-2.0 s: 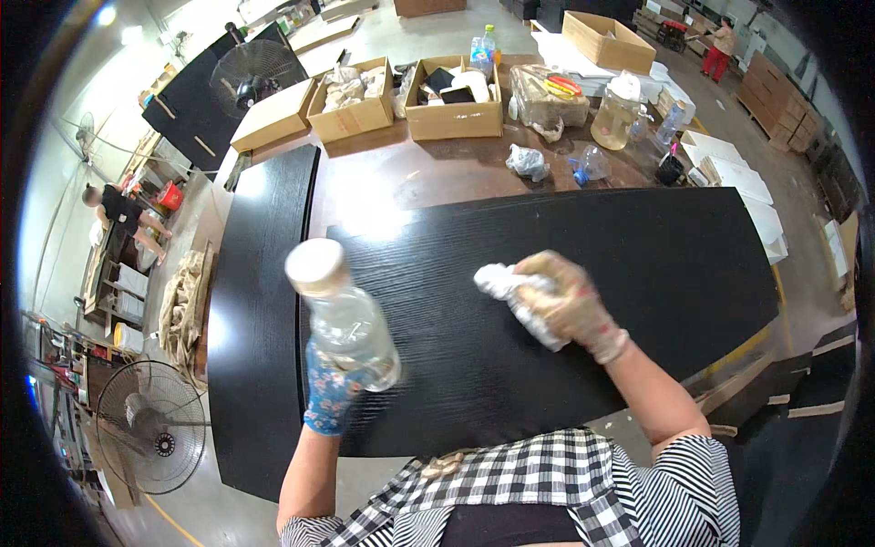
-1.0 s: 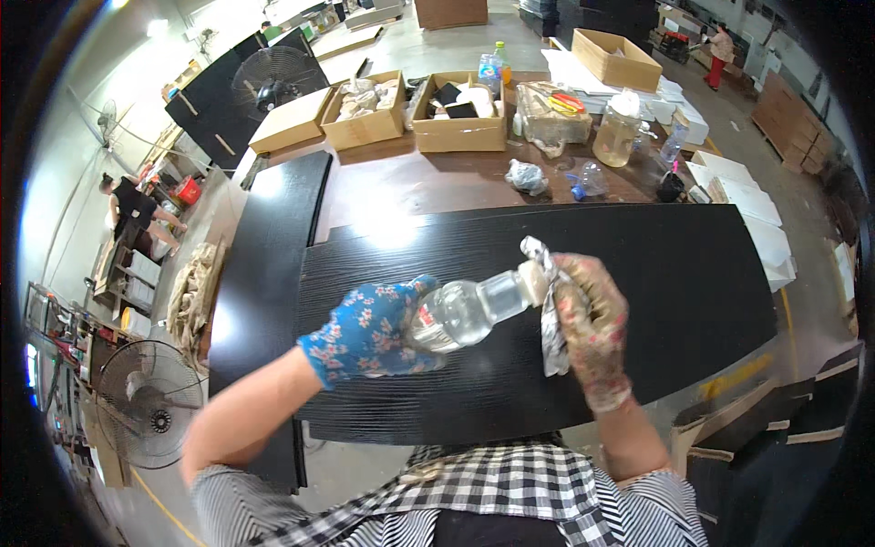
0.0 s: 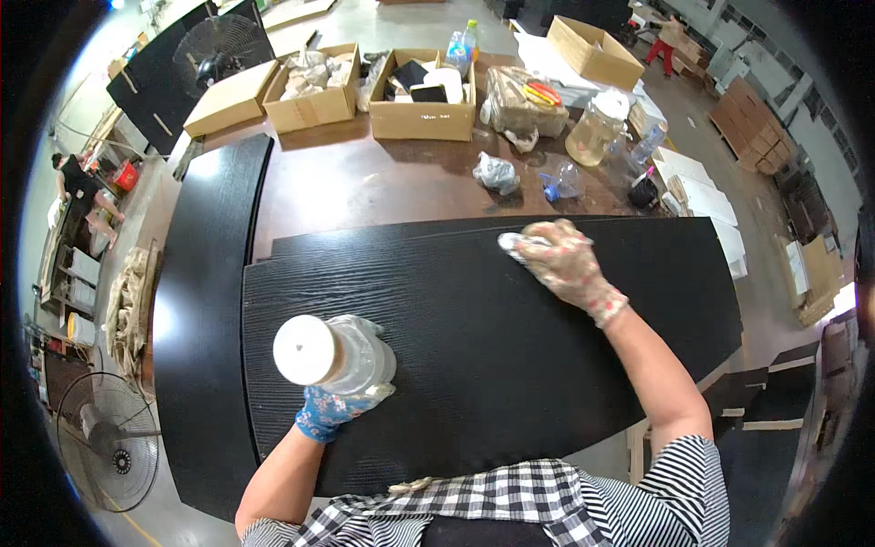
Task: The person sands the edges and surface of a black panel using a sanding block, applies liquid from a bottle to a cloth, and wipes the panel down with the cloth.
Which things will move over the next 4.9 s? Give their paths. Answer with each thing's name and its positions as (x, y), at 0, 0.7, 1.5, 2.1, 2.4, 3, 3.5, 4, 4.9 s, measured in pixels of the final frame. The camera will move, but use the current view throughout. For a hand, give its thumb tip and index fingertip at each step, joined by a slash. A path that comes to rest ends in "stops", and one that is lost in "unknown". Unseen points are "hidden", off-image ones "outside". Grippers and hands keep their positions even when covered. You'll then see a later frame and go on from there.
clear plastic bottle with white cap: (338, 356) (373, 364) (307, 388) (209, 391) (213, 403) (213, 401) (218, 414) (219, 411) (205, 413)
white wiping cloth: (520, 246) (550, 240) (392, 250) (295, 250) (318, 266) (292, 330) (310, 387) (296, 419) (579, 277)
left hand: (395, 394)/(361, 323) (412, 399)/(372, 322) (351, 426)/(305, 364) (243, 410)/(219, 364) (248, 420)/(211, 393) (244, 424)/(219, 398) (249, 434)/(215, 410) (253, 435)/(220, 413) (238, 429)/(213, 400)
right hand: (527, 259)/(521, 248) (556, 251)/(548, 245) (396, 261)/(383, 257) (312, 259)/(294, 251) (330, 275)/(313, 266) (315, 342)/(300, 327) (330, 401)/(306, 396) (321, 428)/(294, 429) (581, 291)/(584, 279)

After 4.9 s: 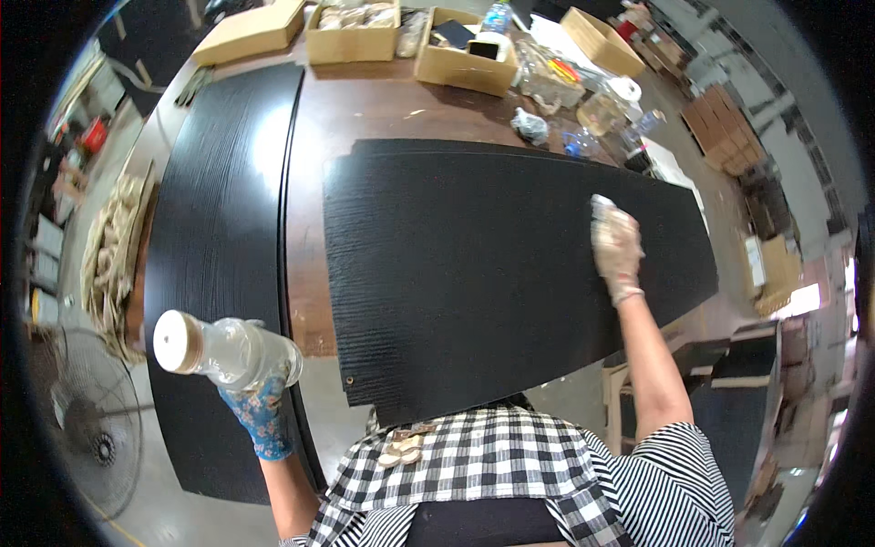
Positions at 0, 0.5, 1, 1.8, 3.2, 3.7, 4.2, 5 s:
clear plastic bottle with white cap: (230, 351) (223, 331) (231, 296) (375, 255) (373, 233) (469, 267) (553, 331) (461, 266)
white wiping cloth: (602, 208) (625, 201) (395, 289) (598, 333) (472, 368) (680, 312) (630, 329) (616, 277)
left hand: (275, 365)/(239, 334) (280, 353)/(223, 290) (296, 341)/(243, 248) (421, 296)/(389, 224) (425, 288)/(389, 235) (482, 330)/(464, 264) (533, 385)/(530, 321) (488, 311)/(469, 263)
right hand: (604, 219)/(604, 210) (624, 202)/(619, 208) (414, 311)/(406, 299) (600, 348)/(597, 335) (495, 378)/(484, 365) (689, 311)/(690, 290) (631, 328)/(635, 303) (615, 302)/(626, 268)

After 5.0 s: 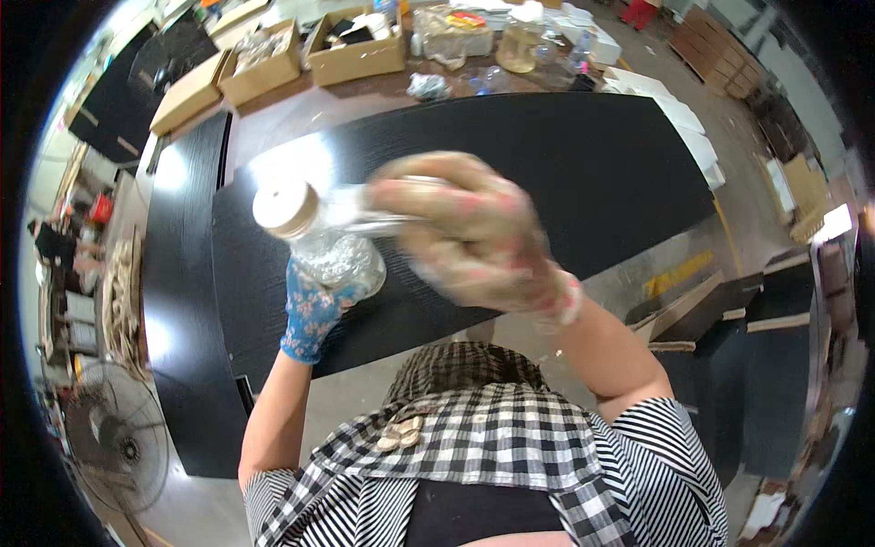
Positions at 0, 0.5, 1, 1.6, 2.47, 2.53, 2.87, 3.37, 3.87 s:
clear plastic bottle with white cap: (325, 243) (333, 243) (341, 238) (309, 271) (324, 260) (329, 252) (338, 244) (337, 238) (317, 256)
white wiping cloth: (376, 209) (504, 294) (492, 300) (489, 253) (515, 296) (503, 298) (506, 298) (410, 337) (421, 289)
left hand: (364, 281)/(338, 239) (385, 292)/(351, 244) (395, 294)/(359, 243) (373, 303)/(333, 244) (392, 301)/(359, 242) (396, 301)/(363, 241) (395, 294)/(364, 243) (387, 296)/(356, 243) (377, 294)/(351, 246)
right hand: (402, 239)/(381, 194) (521, 307)/(503, 292) (506, 310)/(491, 300) (500, 274)/(499, 256) (522, 307)/(499, 298) (518, 306)/(494, 298) (519, 312)/(496, 303) (449, 338)/(436, 324) (471, 286)/(464, 264)

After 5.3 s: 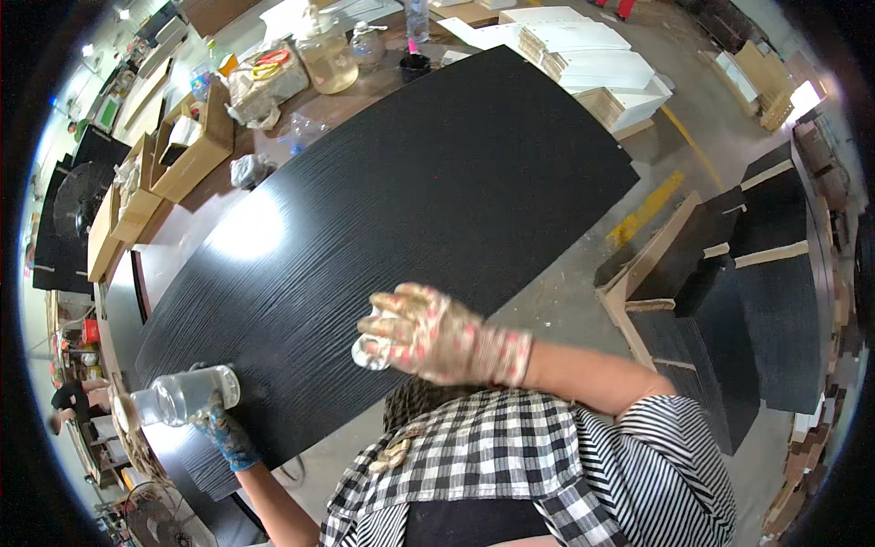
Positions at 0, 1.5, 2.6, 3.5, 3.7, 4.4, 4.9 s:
clear plastic bottle with white cap: (183, 397) (211, 392) (204, 518) (190, 330) (183, 318) (208, 202) (192, 211)
white wiping cloth: (372, 349) (393, 93) (264, 447) (586, 124) (585, 121) (540, 158) (548, 158)
left hand: (211, 393)/(193, 373) (229, 397)/(203, 378) (225, 513)/(200, 506) (181, 326)/(154, 313) (157, 304)/(146, 293) (198, 182)/(182, 180) (180, 198)/(146, 193)
right hand: (407, 334)/(387, 319) (403, 112)/(387, 98) (301, 454)/(273, 459) (591, 147)/(586, 120) (589, 142)/(584, 116) (542, 187)/(534, 154) (555, 188)/(541, 157)

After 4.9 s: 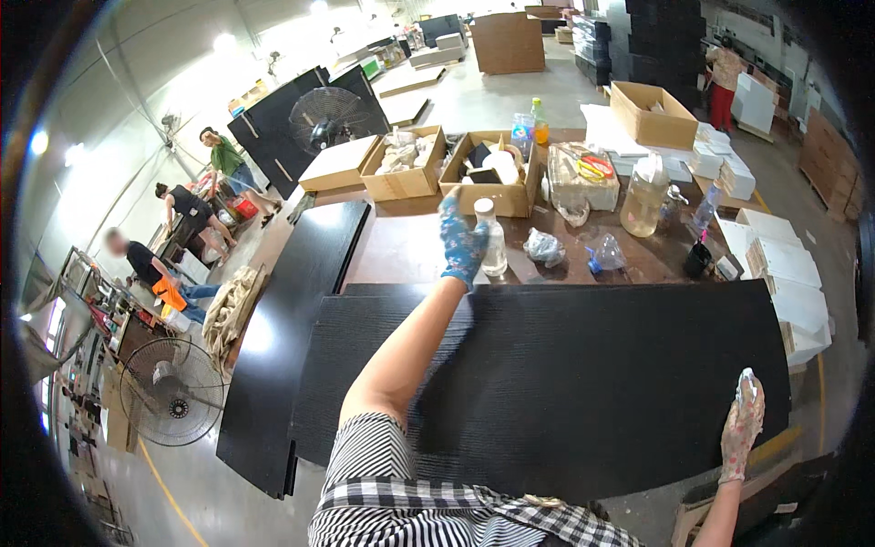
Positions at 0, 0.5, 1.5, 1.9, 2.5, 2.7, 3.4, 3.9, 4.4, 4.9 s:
white wiping cloth: (748, 382) (758, 383) (748, 289) (747, 308) (754, 319) (750, 293) (765, 389) (765, 390) (768, 391) (748, 305)
left hand: (493, 222)/(467, 190) (687, 345)/(704, 320) (724, 335)/(727, 308) (725, 340)/(728, 315) (720, 346)/(724, 319) (721, 343)/(725, 317) (726, 273)/(722, 267) (715, 266)/(711, 271) (731, 274)/(729, 270) (721, 279)/(723, 266)
right hand: (739, 406)/(745, 379) (752, 404)/(761, 386) (751, 290)/(747, 292) (750, 303)/(750, 294) (755, 322)/(757, 308) (753, 306)/(757, 295) (759, 409)/(771, 391) (757, 409)/(772, 390) (761, 405)/(775, 387) (747, 307)/(748, 288)

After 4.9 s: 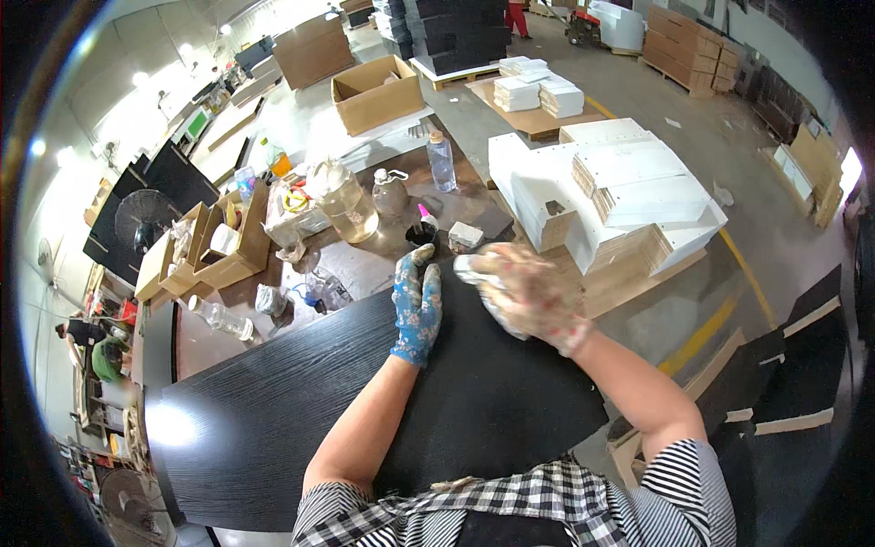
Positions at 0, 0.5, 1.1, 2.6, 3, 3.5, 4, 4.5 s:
white wiping cloth: (487, 284) (500, 261) (489, 355) (467, 354) (465, 352) (472, 353) (478, 350) (454, 334)
left hand: (431, 269)/(430, 251) (482, 288)/(448, 241) (489, 329)/(502, 324) (462, 329)/(473, 325) (457, 329)/(470, 324) (465, 332)/(481, 324) (475, 327)/(489, 322) (452, 303)/(463, 302)
right hand: (487, 287)/(477, 264) (497, 242)/(485, 228) (507, 209)/(486, 197) (532, 233)/(517, 217) (519, 250)/(507, 236) (486, 217)/(503, 201) (507, 227)/(502, 227) (485, 226)/(490, 234)

